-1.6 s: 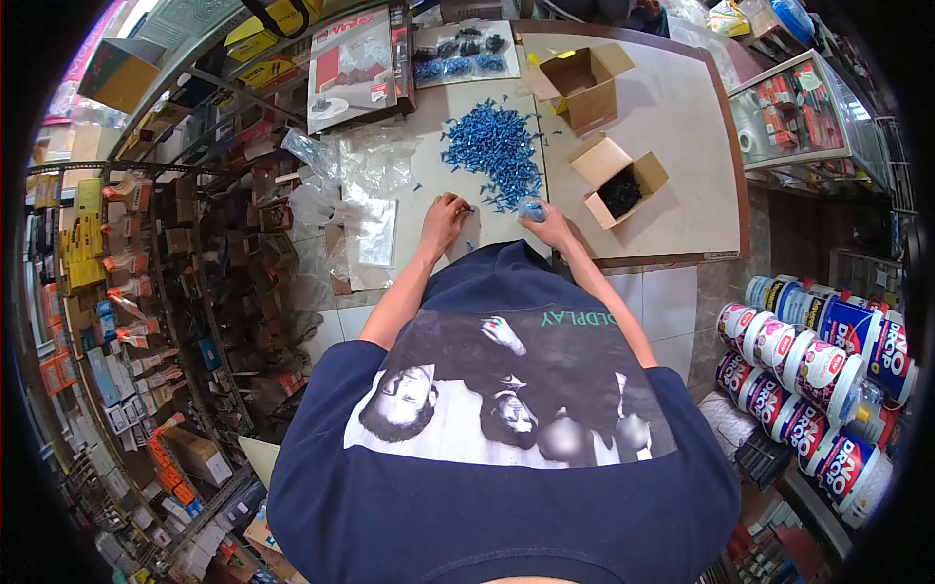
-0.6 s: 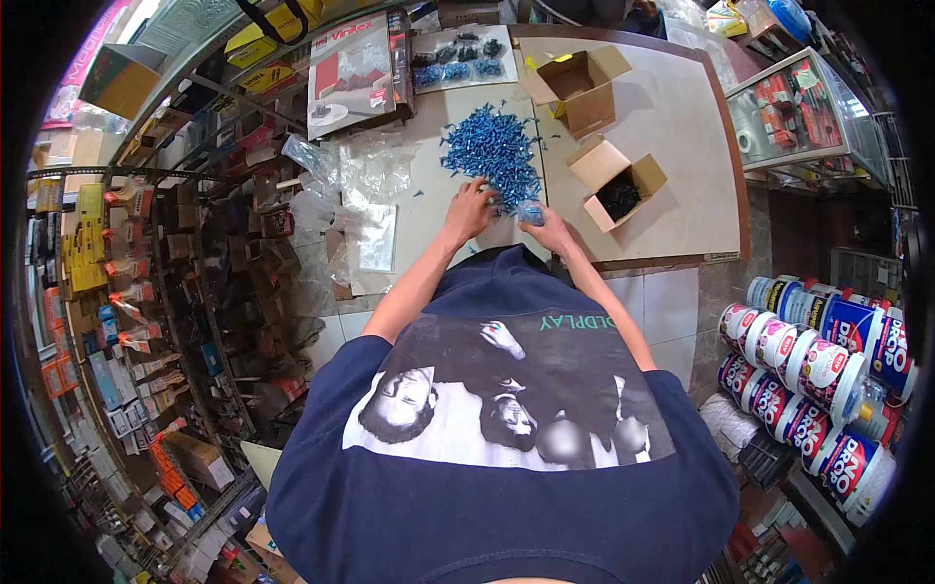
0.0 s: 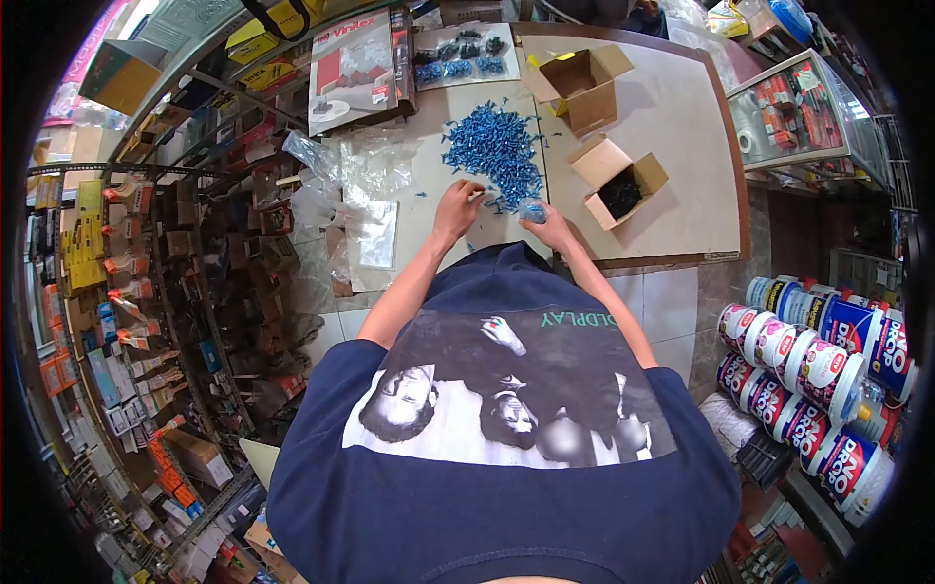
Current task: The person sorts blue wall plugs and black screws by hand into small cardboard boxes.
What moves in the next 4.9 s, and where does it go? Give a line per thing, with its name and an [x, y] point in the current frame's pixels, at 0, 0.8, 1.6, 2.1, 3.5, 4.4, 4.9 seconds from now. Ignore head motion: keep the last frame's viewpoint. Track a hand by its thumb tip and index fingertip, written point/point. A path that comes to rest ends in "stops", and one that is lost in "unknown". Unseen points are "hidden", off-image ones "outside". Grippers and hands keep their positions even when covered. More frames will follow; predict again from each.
left hand: [482, 198]/[482, 190] [485, 212]/[488, 200] [476, 209]/[476, 199] [541, 210]/[543, 200] [533, 206]/[538, 198] [474, 213]/[469, 203] [520, 215]/[523, 209]

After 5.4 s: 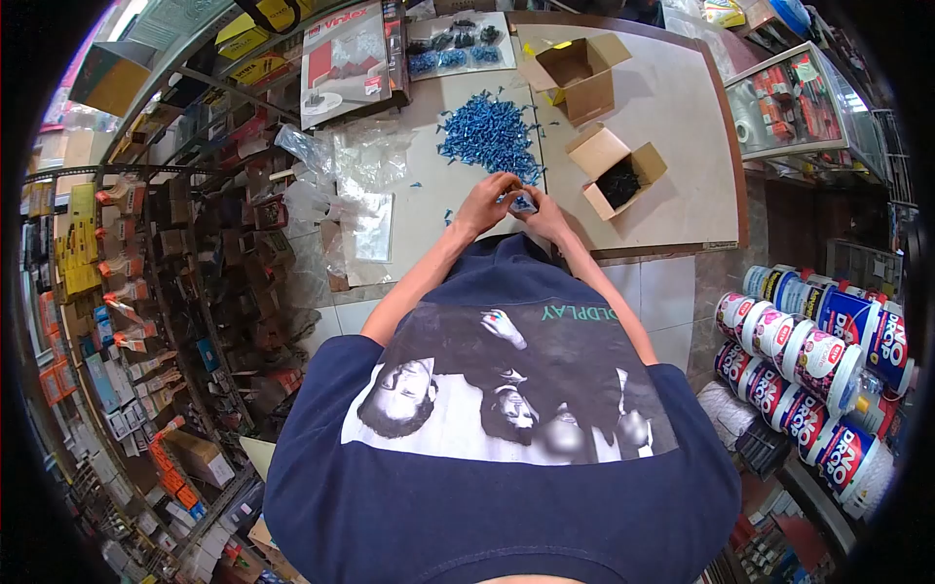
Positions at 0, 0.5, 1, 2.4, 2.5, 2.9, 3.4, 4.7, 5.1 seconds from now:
left hand: [520, 194]/[520, 183] [452, 216]/[444, 200] [492, 190]/[491, 184] [523, 187]/[529, 175] [529, 200]/[536, 187] [454, 226]/[448, 201] [438, 224]/[438, 217] [469, 222]/[469, 215] [528, 197]/[527, 185]

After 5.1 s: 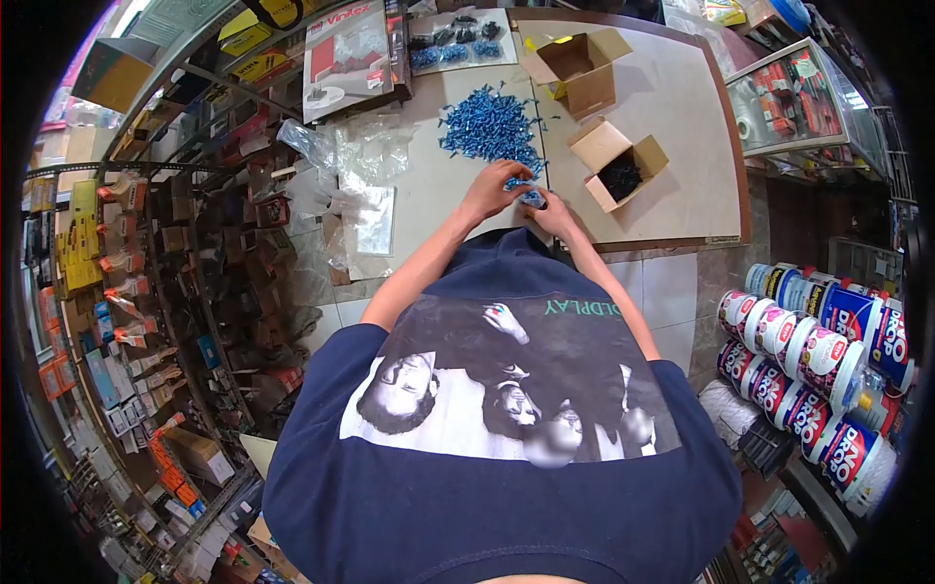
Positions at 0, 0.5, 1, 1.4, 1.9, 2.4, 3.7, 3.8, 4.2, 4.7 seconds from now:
small clear plastic bag of blue wall plugs: [532, 197] [528, 196] [514, 200] [514, 195] [493, 163] [448, 156] [465, 147] [469, 142] [498, 140] [495, 136]
left hand: [530, 189]/[529, 177] [529, 203]/[518, 193] [518, 209]/[505, 196] [514, 208]/[506, 190] [478, 153]/[510, 149] [463, 176]/[456, 147] [469, 169]/[461, 144] [476, 161]/[464, 134] [505, 161]/[486, 136] [496, 156]/[477, 130]
right hand: [521, 208]/[528, 191] [523, 211]/[531, 192] [520, 216]/[525, 210] [519, 201]/[525, 204] [504, 151]/[503, 148] [462, 154]/[468, 117] [519, 153]/[520, 135] [508, 138]/[511, 116] [539, 150]/[545, 134] [548, 150]/[553, 137]

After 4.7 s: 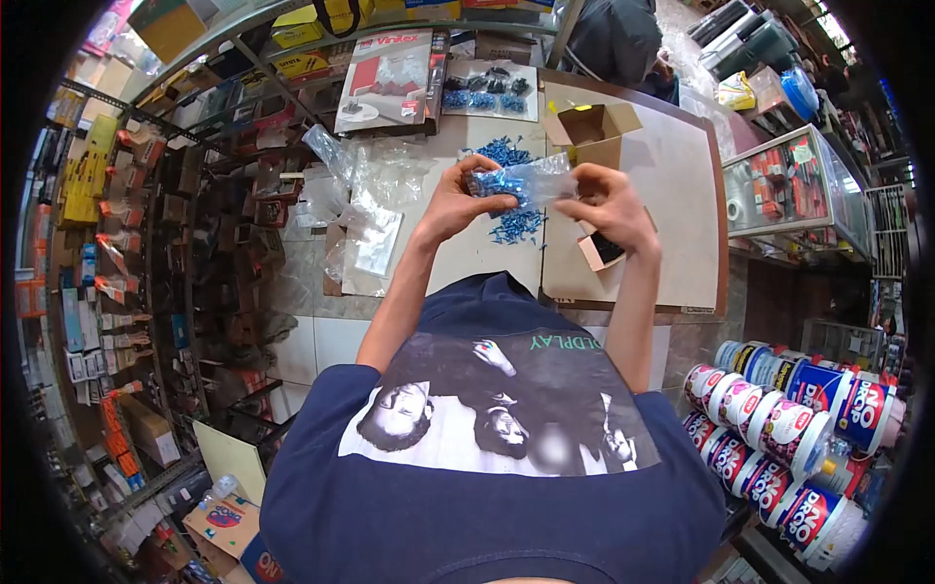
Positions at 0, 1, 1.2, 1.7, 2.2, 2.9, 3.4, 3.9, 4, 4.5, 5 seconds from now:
small clear plastic bag of blue wall plugs: [516, 182] [496, 151] [507, 157] [529, 149] [522, 153] [513, 139] [506, 157] [504, 149] [507, 152] [500, 155] [484, 151]
left hand: [512, 200]/[500, 175] [499, 175]/[499, 144] [503, 175]/[503, 141] [514, 173]/[517, 140] [500, 180]/[503, 156] [492, 157]/[494, 157] [495, 180]/[496, 144] [490, 165]/[492, 149] [490, 168]/[493, 150] [487, 173]/[489, 150] [458, 223]/[447, 211]
right hand: [559, 202]/[565, 192] [501, 189]/[502, 155] [505, 184]/[515, 127] [518, 180]/[533, 129] [512, 180]/[525, 141] [509, 163]/[513, 150] [506, 180]/[507, 167] [503, 176]/[511, 149] [505, 177]/[514, 146] [505, 174]/[511, 155] [484, 162]/[493, 151]

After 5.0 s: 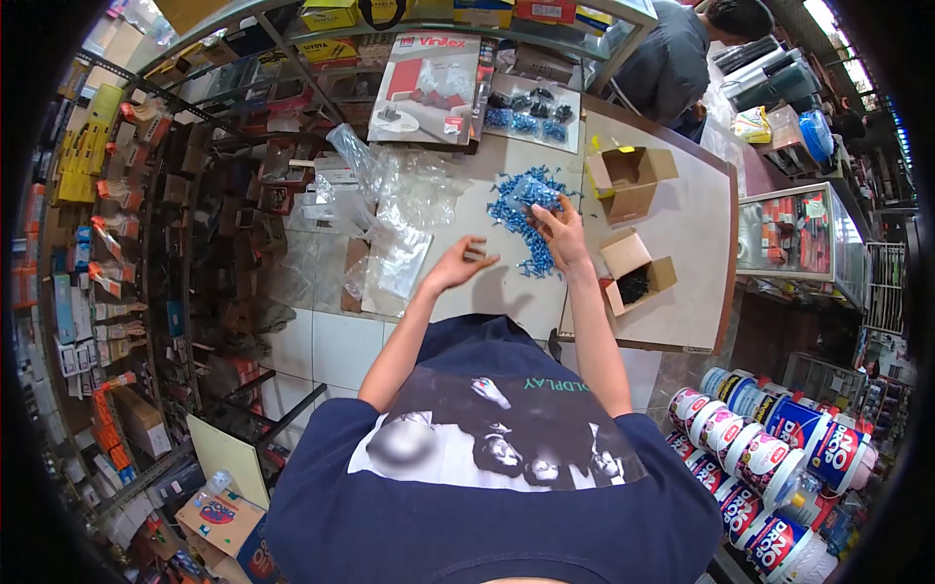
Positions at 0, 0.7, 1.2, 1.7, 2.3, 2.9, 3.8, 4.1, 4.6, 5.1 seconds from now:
small clear plastic bag of blue wall plugs: [536, 194] [499, 143] stops
pile of blue wall plugs: [526, 218] [526, 218] [526, 218] [526, 218] [521, 224] [524, 230] [520, 244] [518, 252] [515, 253] [510, 262]
left hand: [497, 260]/[482, 241] [472, 276]/[470, 276] [473, 275]/[469, 277] [477, 276]/[472, 277] [516, 231]/[485, 183] [540, 212]/[528, 166] unknown
right hand: [536, 206]/[542, 192] [503, 157]/[520, 146] [491, 162]/[505, 142] [553, 258]/[562, 248] [553, 205]/[579, 183] [532, 190]/[549, 166] [521, 207]/[534, 180] [519, 220]/[532, 191] [525, 215]/[545, 183] [506, 199]/[511, 174]

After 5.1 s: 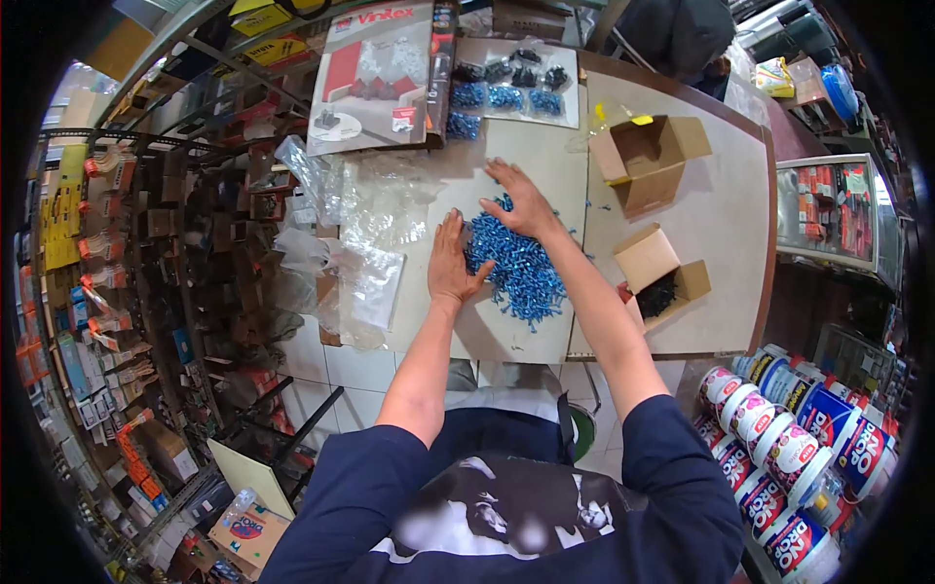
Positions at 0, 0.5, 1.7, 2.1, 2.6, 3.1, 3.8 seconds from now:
pile of blue wall plugs: [513, 260] [516, 254] [503, 248] [512, 250] [512, 240] [511, 244] [513, 247]
left hand: [497, 261]/[460, 215] [497, 256]/[465, 217] [497, 257]/[468, 220] [501, 269]/[467, 221] [500, 301]/[478, 228] [500, 299]/[483, 229] [500, 291]/[482, 230]
right hand: [487, 202]/[492, 167] [569, 226]/[592, 209] [521, 243]/[536, 229] [551, 298]/[582, 291] [515, 271]/[557, 262] [531, 262]/[566, 255] [569, 224]/[586, 213]

